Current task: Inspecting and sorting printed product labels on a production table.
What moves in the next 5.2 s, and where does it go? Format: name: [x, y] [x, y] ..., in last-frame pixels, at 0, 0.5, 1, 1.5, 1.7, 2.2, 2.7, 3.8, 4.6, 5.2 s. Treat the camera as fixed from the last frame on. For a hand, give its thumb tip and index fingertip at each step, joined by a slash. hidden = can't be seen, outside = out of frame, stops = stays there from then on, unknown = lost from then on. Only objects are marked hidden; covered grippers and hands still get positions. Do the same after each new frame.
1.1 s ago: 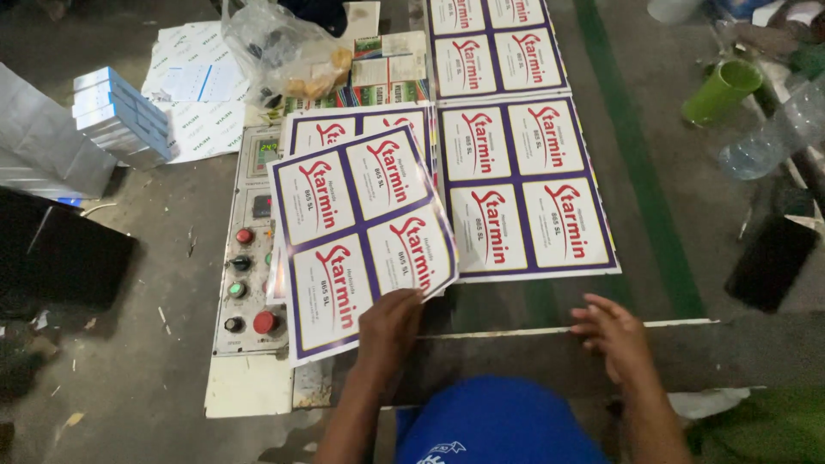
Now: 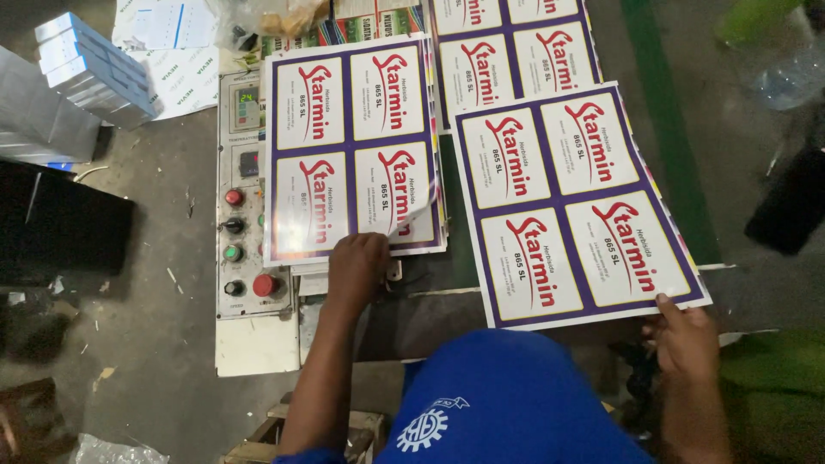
Starmin label sheet: [576, 204] [556, 193] [539, 79] [539, 79] [539, 79] [539, 79] [539, 79] [539, 79] hidden hidden
Starmin label sheet: [351, 148] [351, 148] [382, 163] [462, 185] [496, 187] [575, 195] [566, 198] [541, 20] stops
Starmin label sheet: hidden hidden [349, 150] [349, 150] [349, 150] [364, 150] [364, 137] [452, 193] [575, 193] [557, 171]
Starmin label sheet: hidden hidden hidden hidden hidden hidden hidden [333, 146] [366, 140] [358, 154]
left hand: [385, 248]/[380, 250] [392, 240]/[388, 238] [422, 260]/[420, 252] [512, 295]/[513, 272] [453, 258]/[454, 245] [400, 247]/[401, 239] [403, 234]/[400, 230] [508, 284]/[503, 263] [396, 226]/[392, 223] [404, 225]/[401, 226]
right hand: [659, 298]/[659, 290] [629, 288]/[629, 282] [605, 254]/[603, 246] [530, 272]/[525, 261] [576, 269]/[571, 266] [649, 294]/[645, 288] [637, 297]/[634, 291] [536, 268]/[528, 260] [652, 293]/[648, 286] [624, 268]/[621, 262]

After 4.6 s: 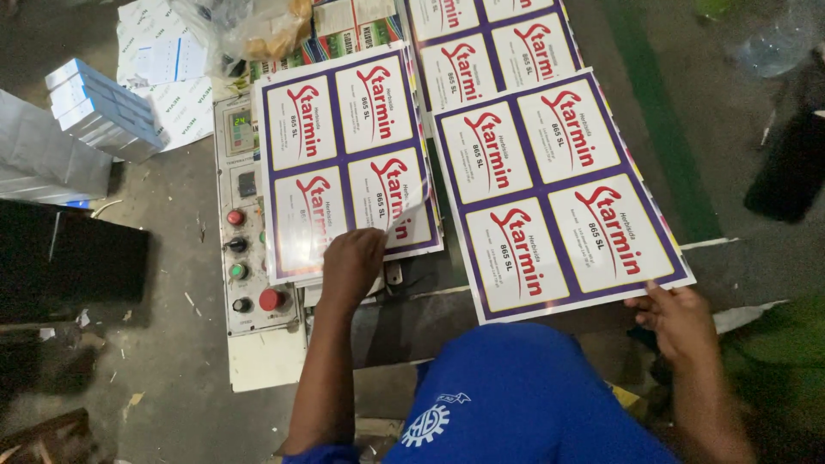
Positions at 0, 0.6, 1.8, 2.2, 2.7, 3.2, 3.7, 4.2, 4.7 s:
Starmin label sheet: [554, 193] [532, 174] [498, 43] [498, 43] [498, 43] [498, 43] [498, 43] hidden hidden
Starmin label sheet: [346, 161] [336, 175] [501, 192] [559, 193] [549, 192] [479, 31] stops
Starmin label sheet: hidden [405, 215] [405, 215] [346, 160] [339, 154] [367, 176] [431, 210] [524, 190] [559, 193]
Starmin label sheet: hidden hidden hidden hidden hidden [281, 174] [281, 174] [281, 174] [337, 153]
left hand: [384, 241]/[380, 238] [389, 240]/[386, 240] [421, 251]/[410, 233] [400, 254]/[396, 242] [387, 232]/[383, 229] [404, 248]/[400, 248] [518, 292]/[511, 273] [411, 263]/[398, 231] [372, 226]/[369, 225]
right hand: [650, 285]/[645, 278] [618, 262]/[615, 256] [599, 266]/[593, 262] [650, 282]/[644, 277] [636, 287]/[631, 281] [607, 245]/[600, 241] [526, 273]/[518, 266] [622, 271]/[618, 265] [651, 287]/[646, 279]

